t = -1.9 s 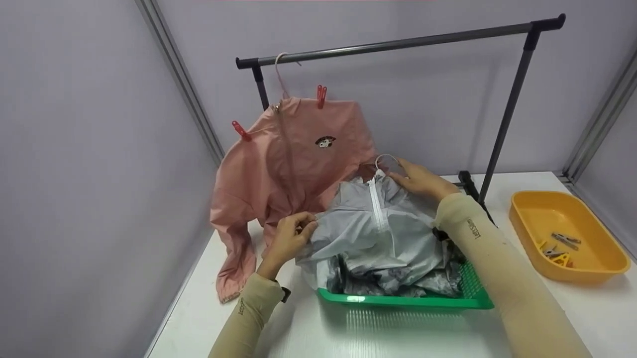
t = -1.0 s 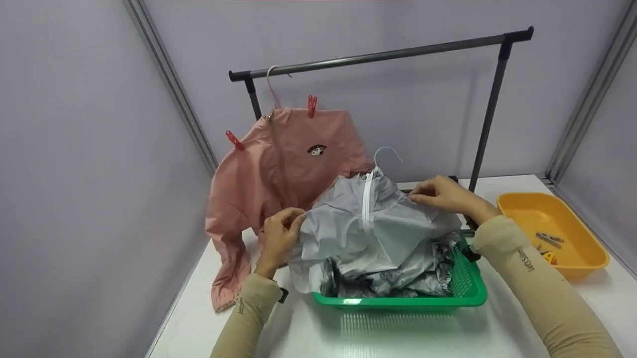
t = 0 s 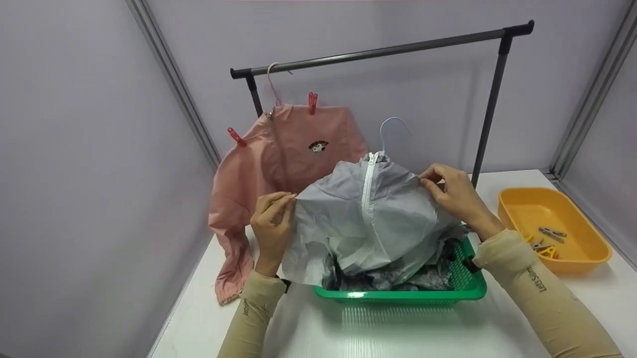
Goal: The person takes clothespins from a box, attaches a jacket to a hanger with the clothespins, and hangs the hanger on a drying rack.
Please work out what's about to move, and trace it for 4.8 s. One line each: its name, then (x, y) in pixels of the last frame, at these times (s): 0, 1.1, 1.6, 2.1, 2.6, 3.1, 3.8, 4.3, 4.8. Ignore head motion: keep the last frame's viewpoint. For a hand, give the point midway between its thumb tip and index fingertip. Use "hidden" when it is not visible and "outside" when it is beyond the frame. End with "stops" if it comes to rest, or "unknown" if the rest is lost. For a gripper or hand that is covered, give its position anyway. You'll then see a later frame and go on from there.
light blue hanger: (382, 150) (370, 164) (362, 166) (364, 168) (355, 168) (356, 172) (370, 167) (365, 166) (360, 164)
left hand: (293, 197) (320, 202) (317, 209) (318, 213) (309, 211) (310, 213) (313, 217) (305, 214) (300, 212)
right hand: (420, 180) (417, 183) (412, 185) (419, 188) (452, 195) (461, 205) (478, 201) (472, 204) (470, 207)

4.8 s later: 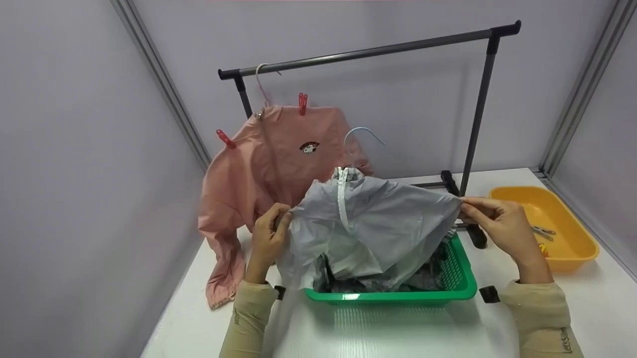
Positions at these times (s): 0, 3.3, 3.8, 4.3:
grey clothespin: (543, 233) hidden hidden (531, 196)

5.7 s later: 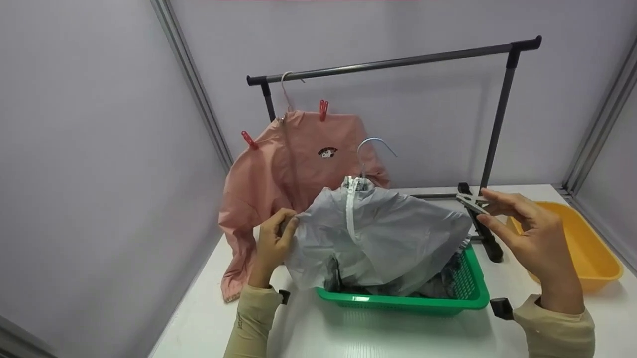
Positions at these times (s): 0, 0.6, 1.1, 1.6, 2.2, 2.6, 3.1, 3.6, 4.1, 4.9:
light blue hanger: (362, 174) (364, 174) (368, 179) (375, 182) (381, 187) (386, 192) (387, 193) (387, 193) (386, 192) (381, 188)
grey clothespin: (473, 204) (465, 203) (453, 206) (443, 212) (432, 215) (430, 218) (426, 217) (425, 215) (426, 216) (424, 210)
left hand: (296, 220) (296, 220) (301, 221) (304, 222) (309, 224) stops
right hand: (482, 210) (475, 208) (460, 211) (454, 213) (443, 219) (439, 221) (432, 221) (428, 213) (426, 215) (447, 208)

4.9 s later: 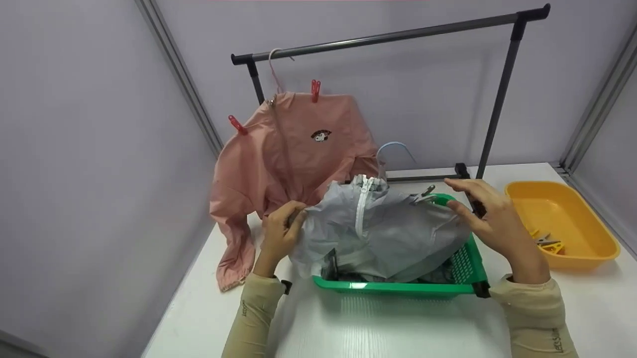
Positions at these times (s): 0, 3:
grey clothespin: (424, 196) (415, 186)
right hand: (448, 194) (556, 237)

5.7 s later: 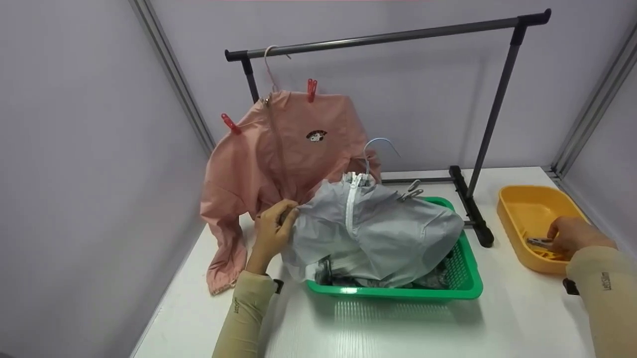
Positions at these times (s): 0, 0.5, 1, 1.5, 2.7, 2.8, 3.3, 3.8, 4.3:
grey clothespin: hidden (537, 230) (529, 214) (520, 196) (447, 174) (435, 174) (380, 185) (344, 189) (327, 193)

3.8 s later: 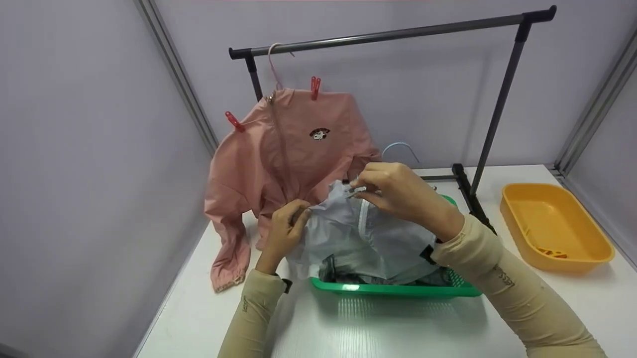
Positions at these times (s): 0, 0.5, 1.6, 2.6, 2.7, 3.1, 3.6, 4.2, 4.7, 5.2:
grey zip-up jacket: (372, 237) (370, 240) (370, 240) (369, 243) (369, 243) (370, 241) (373, 236) (367, 220) (363, 201) (357, 180)
light blue hanger: (383, 171) (384, 171) (384, 171) (388, 177) (388, 177) (385, 174) (380, 171) (367, 150) (353, 117) (339, 82)
grey clothespin: (428, 196) (430, 196) (432, 196) (429, 202) (430, 202) (427, 198) (425, 187) (408, 166) (397, 131) (389, 93)
grey clothespin: (354, 190) (336, 194) (335, 194) (334, 195) (335, 195) (333, 195) (330, 193) (321, 175) (311, 147) (302, 119)
left hand: (310, 211) (311, 211) (312, 211) (313, 212) (312, 211) (311, 211) (308, 209) (301, 194) (292, 169) (284, 145)
right hand: (354, 194) (340, 195) (339, 198) (330, 195) (329, 195) (337, 196) (363, 196) (399, 185) (435, 174) (424, 182)

